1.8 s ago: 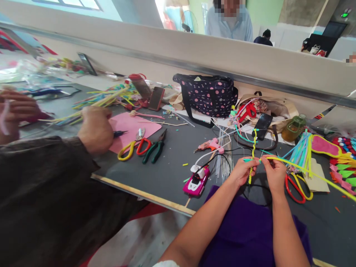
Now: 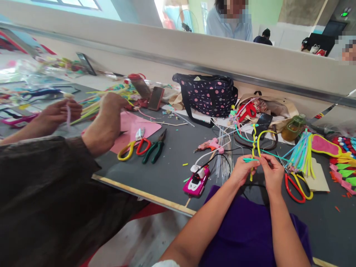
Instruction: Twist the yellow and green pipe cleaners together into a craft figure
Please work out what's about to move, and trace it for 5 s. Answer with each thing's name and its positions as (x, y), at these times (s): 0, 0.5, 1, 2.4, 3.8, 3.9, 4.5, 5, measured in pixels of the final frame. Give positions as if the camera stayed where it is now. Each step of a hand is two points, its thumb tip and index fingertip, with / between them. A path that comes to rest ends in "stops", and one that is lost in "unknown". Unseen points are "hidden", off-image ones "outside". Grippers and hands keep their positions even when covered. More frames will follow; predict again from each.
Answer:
right hand: (262, 158)/(261, 156) (259, 160)/(258, 158) (260, 159)/(260, 159) (262, 158)/(260, 159) (264, 158)/(262, 159) (262, 158)/(263, 160) (265, 158)/(264, 158) (270, 155)/(266, 155)

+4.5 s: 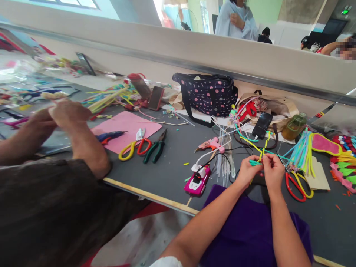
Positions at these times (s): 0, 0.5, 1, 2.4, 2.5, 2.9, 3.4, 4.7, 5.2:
yellow and green pipe cleaner figure: (261, 156) (258, 154) (255, 154) (254, 154) (254, 154) (254, 155) (255, 155) (263, 160) (264, 160)
left hand: (266, 166)/(264, 163) (263, 163)/(260, 160) (260, 161)/(258, 158) (261, 161)/(258, 156) (261, 160)/(258, 157) (261, 161)/(259, 157) (263, 162)/(260, 160) (268, 170)/(264, 168) (268, 168)/(263, 167)
right hand: (265, 157)/(264, 157) (270, 155)/(267, 154) (276, 156)/(273, 157) (265, 155)/(266, 157) (265, 155)/(266, 157) (266, 155)/(267, 157) (266, 155)/(268, 157) (285, 153)/(286, 150) (286, 152)/(284, 152)

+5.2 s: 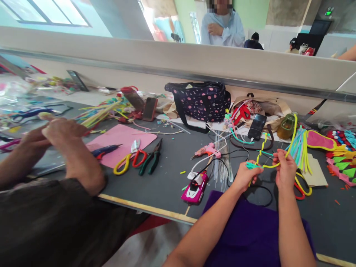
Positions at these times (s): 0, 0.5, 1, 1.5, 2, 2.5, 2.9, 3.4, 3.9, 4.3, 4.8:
yellow and green pipe cleaner figure: (259, 161) (252, 157) (251, 157) (251, 158) (250, 157) (249, 158) (250, 158) (254, 158) (255, 152) (256, 156) (256, 157)
left hand: (264, 169)/(259, 169) (258, 163)/(254, 163) (258, 162)/(253, 162) (257, 163)/(254, 163) (256, 161)/(254, 160) (254, 161)/(254, 158) (255, 163)/(255, 158) (249, 158)/(246, 156) (259, 165)/(261, 162) (259, 164)/(251, 153) (255, 163)/(251, 160)
right hand: (280, 152)/(278, 151) (258, 159)/(258, 159) (258, 158)/(258, 160) (258, 159)/(258, 160) (258, 159)/(257, 161) (258, 159)/(256, 160) (259, 159)/(257, 159) (263, 157)/(263, 158) (262, 160)/(262, 159) (264, 159)/(262, 158) (265, 158)/(264, 158)

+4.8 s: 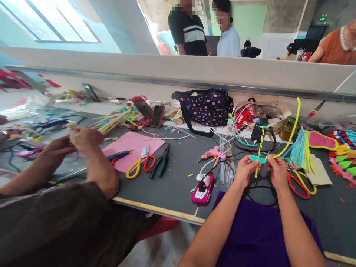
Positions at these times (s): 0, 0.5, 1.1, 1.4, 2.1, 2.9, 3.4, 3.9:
left hand: (259, 162)/(255, 160) (261, 163)/(253, 163) (258, 161)/(251, 163) (258, 160)/(252, 162) (254, 157)/(255, 157) (255, 159)/(255, 158) (254, 158)/(253, 158) (260, 162)/(260, 163)

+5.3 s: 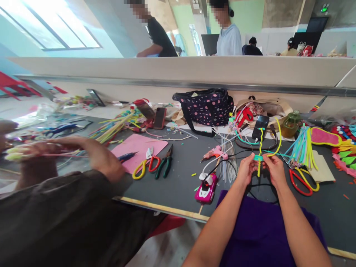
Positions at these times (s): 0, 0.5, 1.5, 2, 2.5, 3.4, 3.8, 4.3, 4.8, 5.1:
left hand: (255, 154)/(259, 159) (261, 159)/(260, 158) (260, 159)/(259, 159) (261, 159)/(260, 158) (260, 159)/(259, 158) (256, 155)/(257, 157) stops
right hand: (264, 157)/(264, 156) (264, 157)/(263, 156) (267, 155)/(266, 156) (266, 156)/(266, 157) (267, 156)/(266, 157) (267, 156)/(267, 156) (268, 155)/(267, 156) (271, 155)/(270, 155) (274, 159)/(276, 158) (274, 159)/(275, 158)

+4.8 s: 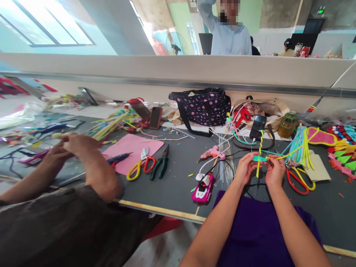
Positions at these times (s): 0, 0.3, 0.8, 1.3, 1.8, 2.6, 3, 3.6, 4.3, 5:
left hand: (254, 155)/(258, 154) (254, 155)/(258, 154) (253, 155)/(256, 155) (258, 157)/(262, 156) (259, 157)/(262, 156) (260, 156)/(262, 157) (257, 156)/(260, 158) (256, 157)/(260, 160) (253, 157)/(250, 153) (257, 159)/(257, 157)

